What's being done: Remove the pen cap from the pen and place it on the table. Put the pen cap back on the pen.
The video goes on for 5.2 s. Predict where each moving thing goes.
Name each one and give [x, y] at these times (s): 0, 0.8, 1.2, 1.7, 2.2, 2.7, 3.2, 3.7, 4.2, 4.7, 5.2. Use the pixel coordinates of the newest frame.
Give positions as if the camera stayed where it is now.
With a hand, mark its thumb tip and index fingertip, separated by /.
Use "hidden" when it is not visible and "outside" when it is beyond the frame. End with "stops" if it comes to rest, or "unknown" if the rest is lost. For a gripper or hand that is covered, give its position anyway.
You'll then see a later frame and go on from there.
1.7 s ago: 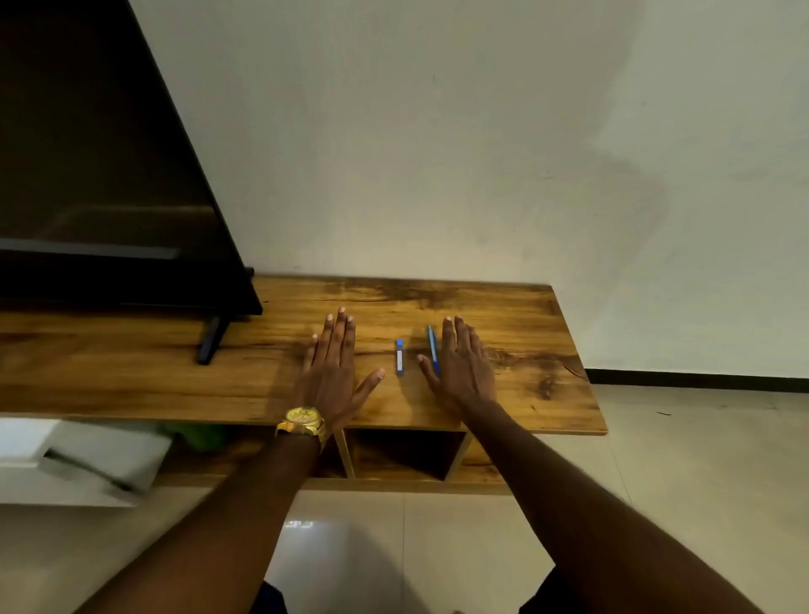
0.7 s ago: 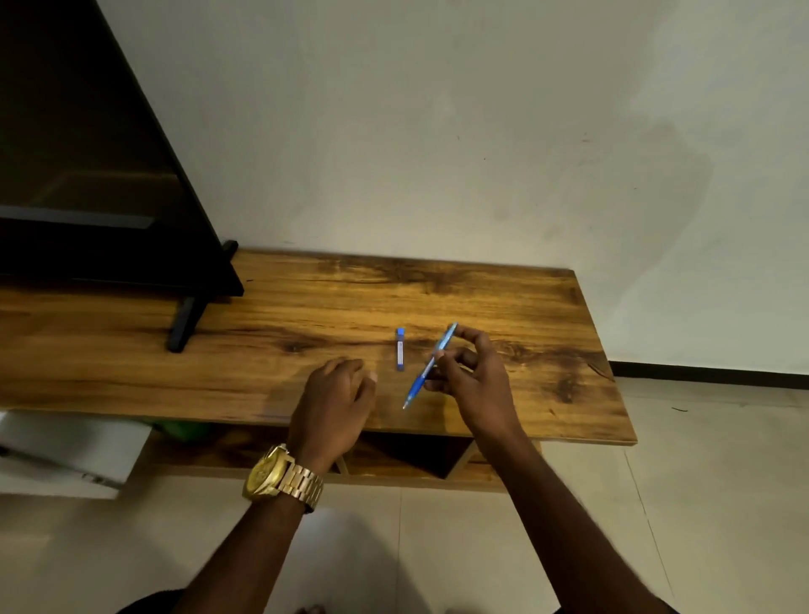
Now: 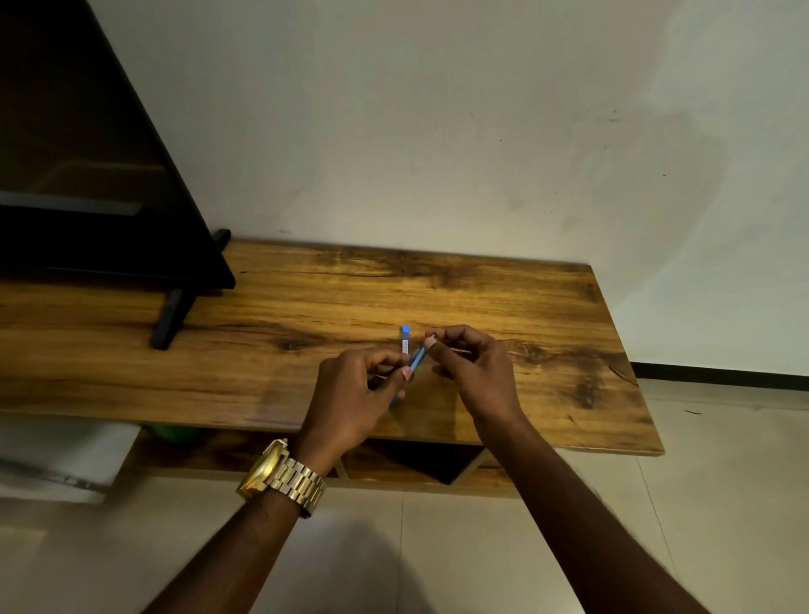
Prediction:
blue mechanical pencil: [413, 366] [415, 379] [419, 380] [430, 381] [442, 391] [445, 398] stops
translucent pencil lead case: [404, 346] [404, 346] [404, 346] [404, 346] [404, 346] [404, 346] [404, 346] [397, 352] [424, 340] [425, 337] [413, 319]
small blue lead case cap: [404, 330] [404, 330] [404, 330] [404, 330] [404, 330] [404, 330] [404, 330] [406, 338] [440, 319] [492, 292] hidden
small clear pencil cap: [430, 341] hidden hidden hidden [491, 347] stops
tiny white pencil eraser: hidden [434, 331] [439, 330] [458, 320] [480, 328] [500, 335] stops
left hand: [407, 370]/[411, 356] [416, 366]/[419, 360] [422, 368]/[425, 360] [432, 367]/[437, 365] [442, 377]/[437, 368] [445, 382]/[437, 379] [405, 350]/[393, 342] [391, 357]/[382, 355] [414, 353]/[410, 347] [416, 352]/[411, 344] [407, 338]/[403, 330]
right hand: [433, 339]/[429, 338] [486, 333]/[493, 330] [445, 332]/[441, 337] [462, 322]/[458, 325] [504, 327]/[506, 329] [539, 306]/[526, 308] [537, 300]/[522, 305] [529, 298]/[514, 306] [449, 319]/[443, 325] [498, 294]/[489, 303] [519, 346]/[522, 338]

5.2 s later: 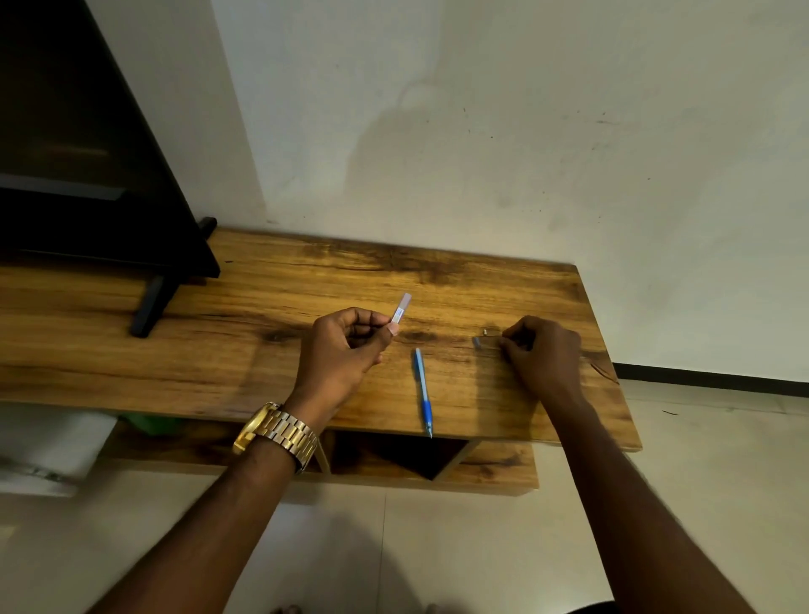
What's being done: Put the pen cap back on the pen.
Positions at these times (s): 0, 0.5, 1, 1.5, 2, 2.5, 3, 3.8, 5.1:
blue mechanical pencil: [423, 391] [423, 391] [423, 391] [423, 391] [423, 391] [423, 391] [423, 391] [425, 369] [425, 340]
translucent pencil lead case: [399, 311] [462, 323] [501, 342] [497, 340] [485, 323] [375, 337] [373, 334] [363, 339] [363, 339]
left hand: [393, 330]/[390, 323] [434, 331]/[436, 325] [468, 334]/[468, 331] [468, 326]/[465, 321] [448, 310]/[449, 315] [356, 331]/[353, 334] [355, 333]/[347, 328] [431, 367]/[422, 365] [430, 343]/[424, 331]
right hand: [504, 342]/[507, 334] [519, 306]/[457, 285] [530, 305]/[458, 276] [522, 307]/[454, 281] [523, 311]/[463, 290] [524, 311]/[481, 308] [528, 309]/[496, 308] [476, 340]/[480, 308] [484, 309]/[499, 268]

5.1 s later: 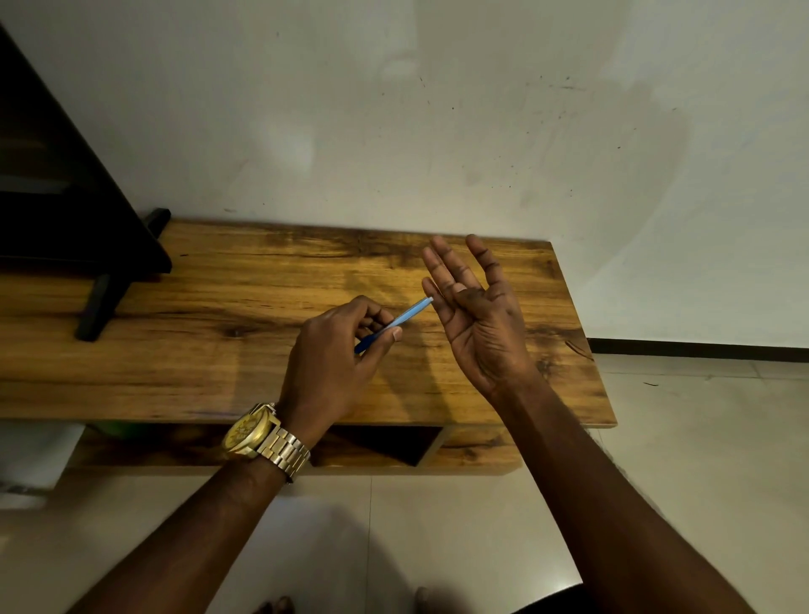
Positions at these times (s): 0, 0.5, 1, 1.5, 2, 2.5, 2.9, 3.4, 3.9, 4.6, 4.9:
blue mechanical pencil: [391, 327] [370, 314] [356, 304] [357, 305] [382, 307] [381, 310] [383, 314] [400, 322] [377, 313] [374, 306] [382, 318]
tiny white pencil eraser: hidden hidden hidden hidden hidden hidden hidden hidden [457, 315] [435, 278] [420, 285]
thin pencil lead: hidden hidden [410, 293] [417, 288] [425, 282] [432, 277] [430, 285] hidden hidden hidden hidden
left hand: [394, 330]/[388, 318] [405, 319]/[402, 319] [390, 309]/[389, 309] [381, 299]/[389, 310] [379, 308]/[382, 294] [385, 314]/[383, 294] [387, 320]/[387, 301] [397, 331]/[394, 317] [380, 314]/[373, 300] [376, 314]/[369, 301] [382, 322]/[383, 303]
right hand: [450, 291]/[465, 248] [418, 303]/[433, 254] [445, 278]/[440, 262] [433, 286]/[429, 287] [454, 279]/[449, 269] [452, 279]/[443, 273] [443, 286]/[436, 282] [430, 302]/[426, 284] [486, 299]/[482, 292] [443, 280]/[438, 283] [433, 289]/[428, 287]

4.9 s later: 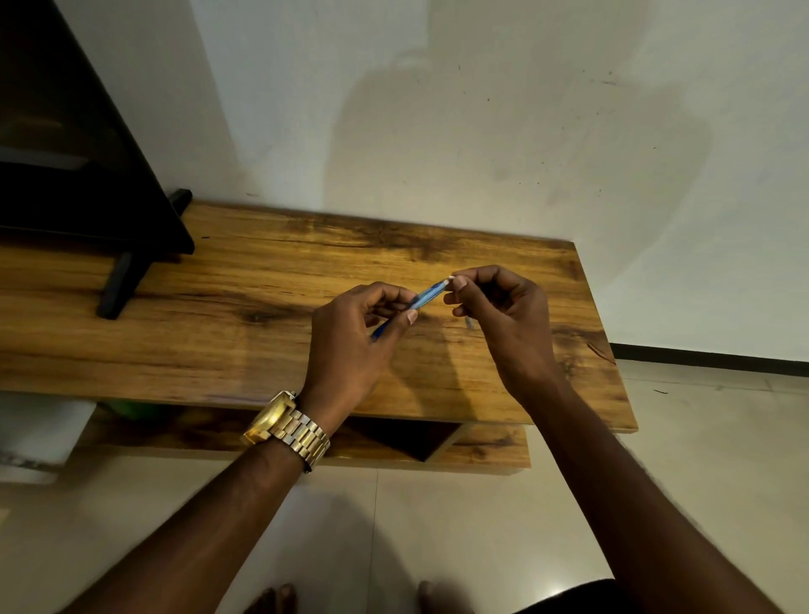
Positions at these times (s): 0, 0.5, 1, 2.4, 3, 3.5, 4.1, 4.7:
blue mechanical pencil: [410, 310] [409, 309] [408, 314] [392, 291] [406, 299] [407, 306] [413, 316] [420, 303]
small clear pencil cap: [470, 324] hidden hidden hidden [444, 261] [438, 272] [447, 289] [435, 273]
tiny white pencil eraser: [450, 279] [454, 284] [453, 301] [409, 255] [427, 268] [433, 274] hidden hidden
left hand: [410, 314]/[411, 295] [408, 314]/[411, 295] [402, 319]/[408, 300] [389, 303]/[385, 287] [399, 312]/[398, 295] [404, 314]/[402, 297] [407, 323]/[412, 306] [417, 317]/[414, 304]
right hand: [463, 283]/[457, 281] [462, 288]/[456, 289] [459, 306]/[456, 304] [476, 321]/[475, 321] [448, 267]/[446, 256] [454, 274]/[444, 267] [453, 291]/[445, 288] [415, 311]/[412, 322]

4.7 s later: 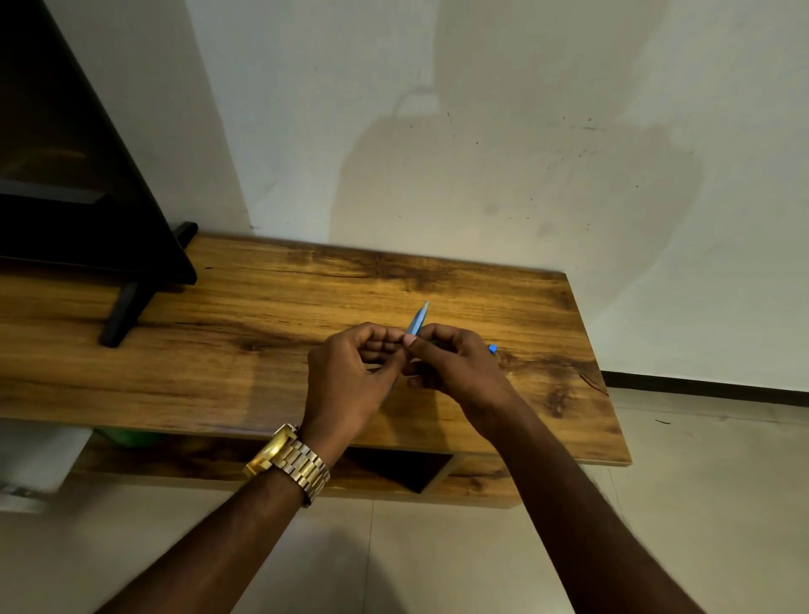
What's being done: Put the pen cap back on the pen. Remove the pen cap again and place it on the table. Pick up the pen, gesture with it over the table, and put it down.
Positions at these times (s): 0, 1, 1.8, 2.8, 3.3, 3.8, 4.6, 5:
blue mechanical pencil: [411, 334] [408, 354] stops
translucent pencil lead case: hidden [348, 351] [356, 334] [398, 326] [398, 334] [403, 340] [355, 339] [354, 347]
small blue lead case cap: [492, 348] [492, 348] hidden [428, 310] [427, 324] [418, 320] [359, 324] [359, 325]
small clear pencil cap: [426, 305] [407, 316] stops
left hand: [409, 348]/[405, 336] [335, 355]/[336, 344] [347, 347]/[341, 341] [382, 343]/[383, 327] [380, 343]/[383, 331] [391, 358]/[389, 348] [359, 348]/[341, 361] [359, 375]/[309, 311]
right hand: [407, 342]/[404, 352] [518, 304]/[515, 304] [488, 328]/[489, 324] [436, 316]/[436, 309] [433, 330]/[434, 323] [427, 325]/[423, 314] [452, 339]/[454, 332] [397, 357]/[400, 321]

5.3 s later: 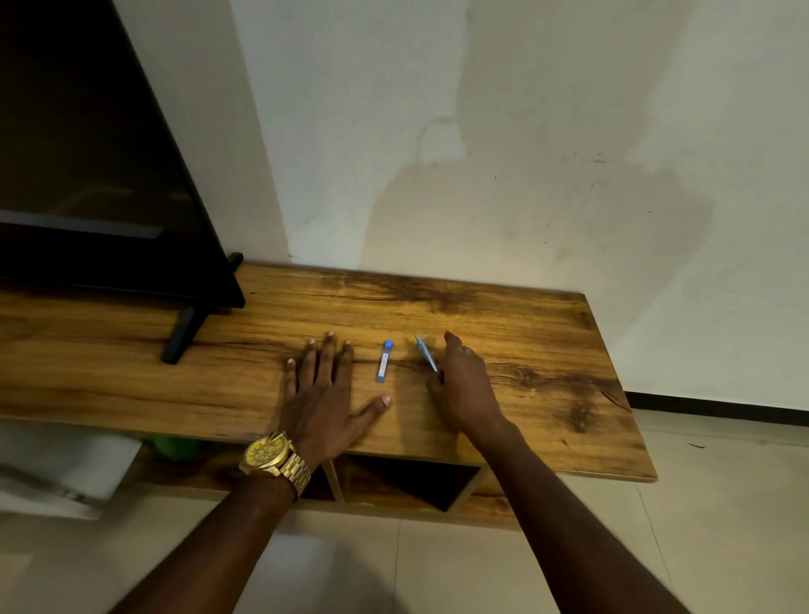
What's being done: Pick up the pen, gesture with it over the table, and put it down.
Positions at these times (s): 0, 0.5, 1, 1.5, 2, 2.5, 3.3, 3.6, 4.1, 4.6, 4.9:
blue mechanical pencil: [432, 363] [515, 299] [487, 335] [488, 336] [496, 330] [512, 318] stops
small clear pencil cap: [417, 337] [561, 238] [521, 285] [521, 282] [521, 279] [551, 260] stops
right hand: [435, 367]/[441, 335] [538, 256]/[517, 278] [511, 259]/[502, 330] [492, 260]/[494, 329] [508, 254]/[503, 320] [549, 235]/[527, 311] [542, 237]/[529, 311] [530, 243]/[527, 310] [554, 236]/[526, 312] [546, 243]/[525, 311] [537, 245]/[523, 308]

